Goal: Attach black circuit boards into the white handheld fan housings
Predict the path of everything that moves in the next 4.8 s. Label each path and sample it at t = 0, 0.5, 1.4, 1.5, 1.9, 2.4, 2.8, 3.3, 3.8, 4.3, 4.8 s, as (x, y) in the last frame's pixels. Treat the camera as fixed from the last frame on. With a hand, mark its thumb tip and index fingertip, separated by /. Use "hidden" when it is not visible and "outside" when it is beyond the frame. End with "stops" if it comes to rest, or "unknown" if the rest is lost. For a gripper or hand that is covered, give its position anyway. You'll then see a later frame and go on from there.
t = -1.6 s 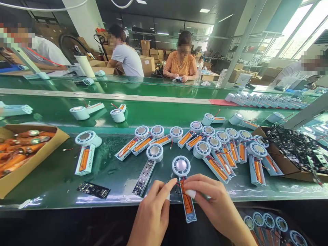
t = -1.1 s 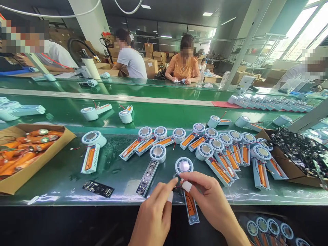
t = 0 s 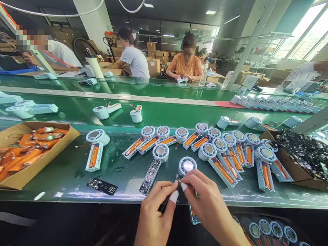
white fan housing with orange battery: (190, 179) (189, 184) (188, 194) (186, 192) (185, 189) (181, 184) (183, 191) (186, 185) (182, 182) (179, 177) (182, 178)
black circuit board: (169, 193) (172, 191) (213, 210) (213, 209) (211, 210) (193, 218) (199, 206) (197, 203) (190, 197) (186, 193) (185, 197)
left hand: (174, 194)/(182, 184) (178, 192)/(187, 186) (193, 194)/(194, 183) (186, 192)/(187, 181) (186, 189)/(185, 179) (178, 186)/(176, 176) (182, 184)/(190, 182) (190, 190)/(185, 175) (179, 183)/(178, 177) (178, 184)/(172, 172) (178, 179)/(177, 174)
right hand: (186, 184)/(180, 189) (187, 183)/(178, 181) (202, 195)/(200, 197) (202, 189)/(199, 191) (200, 193)/(197, 187) (184, 232)/(188, 228) (193, 193)/(198, 224) (191, 191)/(193, 218) (192, 212)/(189, 191) (187, 207)/(188, 180) (192, 216)/(187, 180)

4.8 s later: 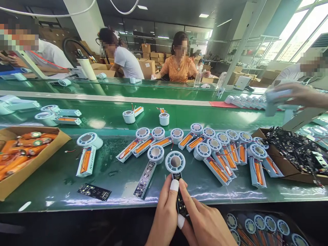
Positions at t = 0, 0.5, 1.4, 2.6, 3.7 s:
white fan housing with orange battery: (177, 179) (184, 173) (186, 170) stops
black circuit board: (181, 198) (187, 183) (189, 177) stops
left hand: (173, 181)/(173, 176) (180, 183)/(182, 178) (148, 188)/(150, 176) (148, 184)/(152, 170) (150, 185)/(152, 170)
right hand: (188, 217)/(182, 181) (187, 196)/(186, 172) (198, 191)/(189, 179) (197, 189)/(186, 173) (196, 187)/(187, 173)

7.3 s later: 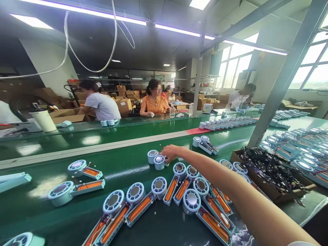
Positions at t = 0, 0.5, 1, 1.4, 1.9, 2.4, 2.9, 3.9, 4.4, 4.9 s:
white fan housing with orange battery: (163, 162) (170, 241) outside outside outside outside outside outside outside outside
white fan housing with orange battery: (156, 156) (154, 213) (169, 230) stops
black circuit board: hidden hidden hidden hidden hidden (264, 163) (303, 195) outside outside outside
right hand: (162, 161)/(161, 157) outside/(171, 245) outside (251, 237)/(242, 227) (264, 168)/(266, 174) (258, 158)/(262, 160) (312, 200)/(298, 190) outside outside outside

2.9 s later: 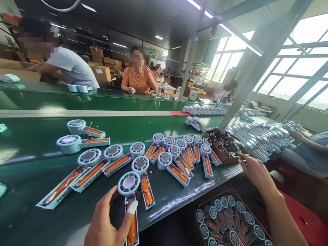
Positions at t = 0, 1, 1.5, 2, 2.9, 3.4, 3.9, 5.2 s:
white fan housing with orange battery: (131, 202) (129, 207) (122, 208) (123, 206) (126, 207) (127, 206) (129, 209) (114, 224)
black circuit board: (239, 158) (99, 228) (94, 235) (100, 228) (104, 227) (104, 230) (106, 230) (89, 244)
left hand: (132, 201)/(117, 187) (108, 227)/(110, 228) (106, 222)/(110, 225) (120, 209)/(117, 225) (104, 225)/(111, 226) (105, 229)/(115, 226) (106, 231)/(117, 228) outside/(105, 230)
right hand: (242, 160)/(237, 155) (127, 208)/(117, 214) (128, 213)/(115, 214) (129, 213)/(112, 202) (123, 215)/(114, 220) (123, 212)/(119, 223) (124, 214)/(119, 220) (129, 201)/(121, 202)

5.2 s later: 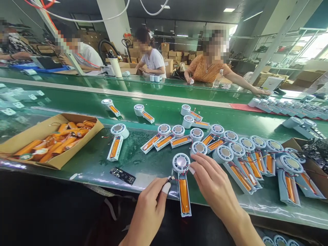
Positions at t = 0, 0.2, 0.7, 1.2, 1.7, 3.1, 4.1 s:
left hand: (166, 184)/(174, 181) (165, 183)/(173, 180) (165, 184)/(169, 179) (170, 183)/(174, 183) (169, 183)/(172, 192) (167, 186)/(172, 176) (165, 188)/(169, 174)
right hand: (194, 171)/(187, 168) (187, 175)/(183, 175) (184, 175)/(178, 169) (182, 182)/(170, 179) (182, 183)/(172, 183) (186, 180)/(180, 170) (183, 178)/(177, 179)

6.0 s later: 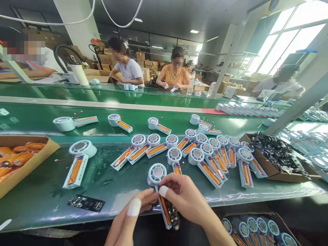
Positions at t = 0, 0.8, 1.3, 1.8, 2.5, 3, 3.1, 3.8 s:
white fan housing with orange battery: (161, 191) (152, 199) (154, 195) (150, 205) (154, 200) (151, 196) (151, 196) (148, 194)
black circuit board: (173, 213) (170, 202) (167, 204) (163, 218) (162, 221) (162, 213) (160, 212) (151, 212)
left hand: (146, 198)/(153, 193) (150, 193)/(157, 186) (151, 199)/(154, 190) (149, 199)/(156, 204) (152, 202)/(154, 191) (150, 203)/(148, 188) (150, 203)/(144, 189) (147, 196)/(149, 190)
right hand: (159, 192)/(157, 192) (163, 209)/(161, 196) (171, 205)/(167, 210) (159, 221)/(169, 240) (156, 213)/(162, 238) (160, 218)/(157, 193) (158, 221)/(156, 192) (145, 242)/(152, 196)

